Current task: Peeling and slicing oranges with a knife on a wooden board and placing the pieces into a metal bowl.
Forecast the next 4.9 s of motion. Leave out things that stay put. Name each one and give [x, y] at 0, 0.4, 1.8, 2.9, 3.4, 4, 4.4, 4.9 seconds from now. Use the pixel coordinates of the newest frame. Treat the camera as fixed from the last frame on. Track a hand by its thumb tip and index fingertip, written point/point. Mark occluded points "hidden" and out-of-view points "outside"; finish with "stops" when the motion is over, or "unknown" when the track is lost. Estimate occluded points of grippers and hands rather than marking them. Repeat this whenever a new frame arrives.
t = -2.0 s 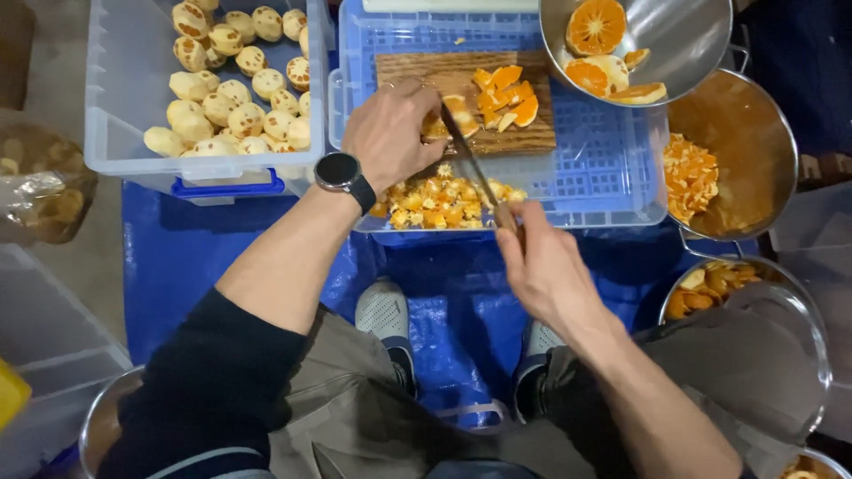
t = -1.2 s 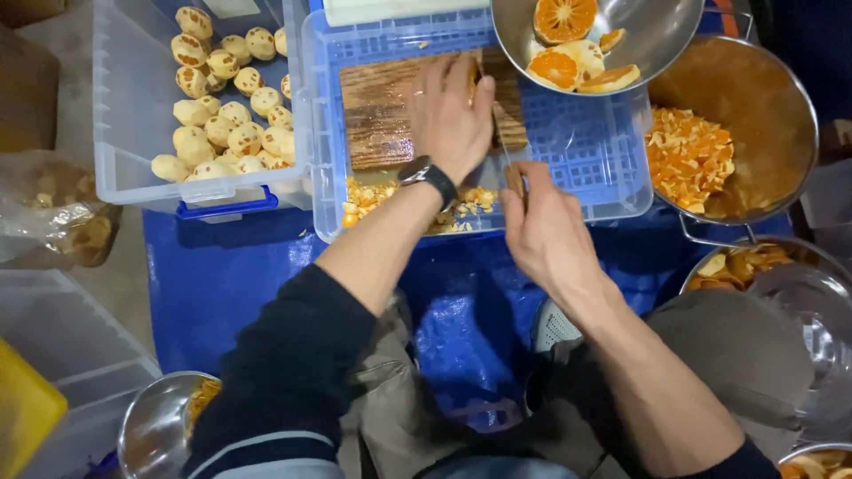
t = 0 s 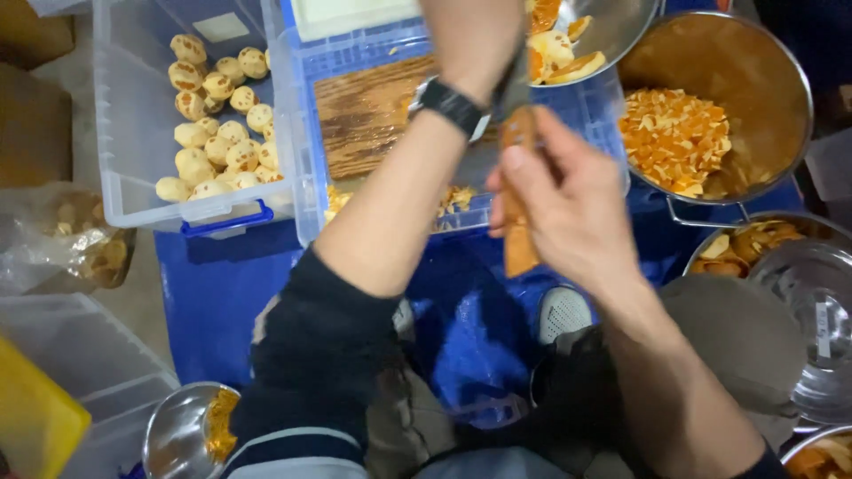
wooden-handled knife: [516, 120] [799, 132] [511, 180] [778, 166] [759, 106] [468, 171] [448, 167] [444, 169]
small orange sliver: [403, 106] [403, 106] [446, 67] hidden hidden hidden hidden hidden
round peeled orange slice: [537, 61] [537, 61] [537, 61] [516, 68] [522, 34] [393, 121] [403, 112] [407, 115]
right hand: [512, 151]/[494, 134] [779, 151]/[760, 163] [536, 219]/[519, 199] [791, 194]/[777, 195] [764, 151]/[761, 123] [498, 216]/[499, 194] [472, 214]/[479, 195] [464, 216]/[471, 198]

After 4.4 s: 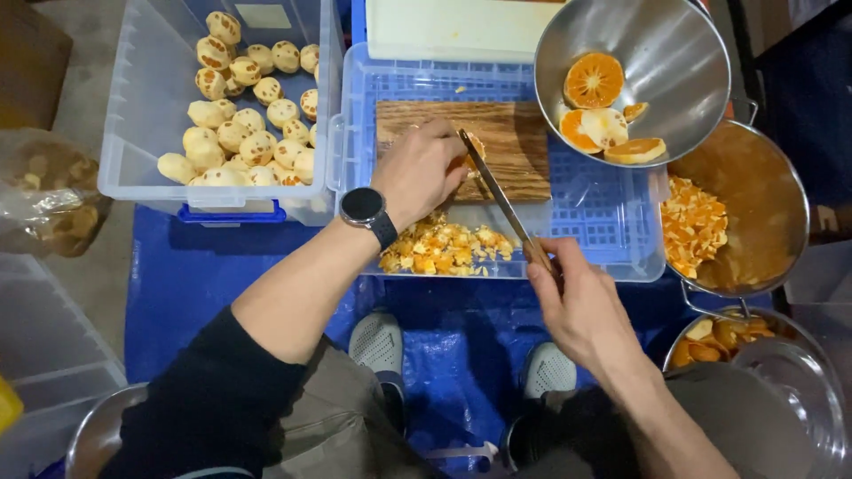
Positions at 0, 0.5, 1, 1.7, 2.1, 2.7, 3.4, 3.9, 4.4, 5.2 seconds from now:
wooden-handled knife: [513, 217] [511, 219] [512, 220] [503, 221] [519, 227] [550, 300] [502, 228] [507, 232] [581, 255] [538, 228]
round peeled orange slice: [466, 150] [469, 154] [465, 156] [476, 162] [476, 159] [465, 147] [479, 156] [480, 155] [483, 162] [482, 165]
left hand: [464, 170]/[462, 158] [469, 168]/[466, 156] [466, 176]/[458, 161] [469, 176]/[459, 162] [468, 173]/[461, 159] [452, 159]/[449, 136] [467, 180]/[459, 165] [469, 178]/[459, 167] [479, 180]/[501, 131] [476, 196]/[480, 143]
right hand: [533, 270]/[534, 250] [527, 271]/[528, 252] [525, 264]/[532, 242] [518, 266]/[524, 248] [532, 274]/[539, 254] [562, 335]/[556, 305] [519, 281]/[521, 258] [521, 288]/[525, 267] [594, 301]/[596, 284] [545, 277]/[550, 260]

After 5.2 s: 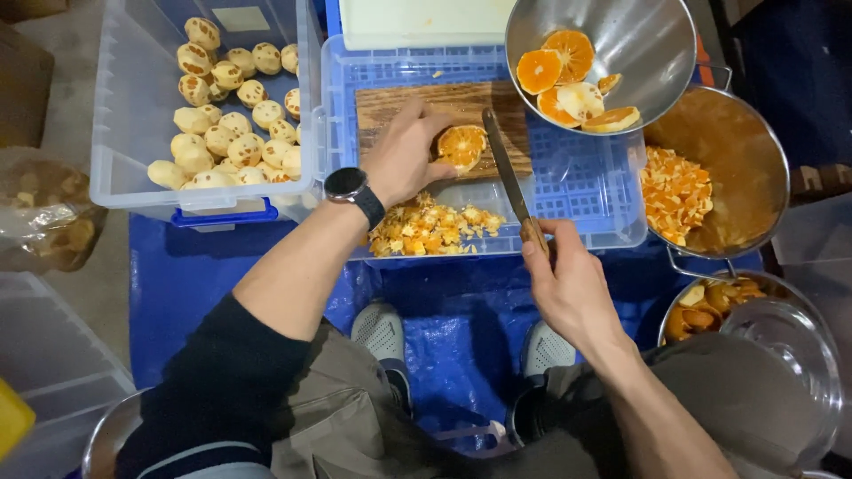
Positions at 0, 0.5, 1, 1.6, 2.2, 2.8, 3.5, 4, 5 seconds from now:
wooden-handled knife: [518, 202] [504, 200] [489, 184] [489, 210] [489, 211] [516, 213] [516, 202] [499, 214] [850, 226]
round peeled orange slice: [461, 146] [462, 149] [464, 148] [465, 140] [467, 137] [468, 140] [464, 122] [462, 110] hidden
left hand: [458, 177]/[457, 125] [464, 167]/[462, 140] [463, 164]/[462, 143] [452, 162]/[447, 141] [452, 161]/[446, 145] [451, 147]/[451, 134] [485, 127]/[473, 105] [473, 109]/[474, 90] [729, 150]/[726, 124]
right hand: [528, 248]/[533, 233] [516, 252]/[520, 234] [498, 225]/[501, 213] [503, 258]/[508, 241] [506, 262]/[511, 245] [527, 264]/[533, 247] [527, 244]/[523, 226] [510, 240]/[497, 226] [843, 255]/[833, 243]

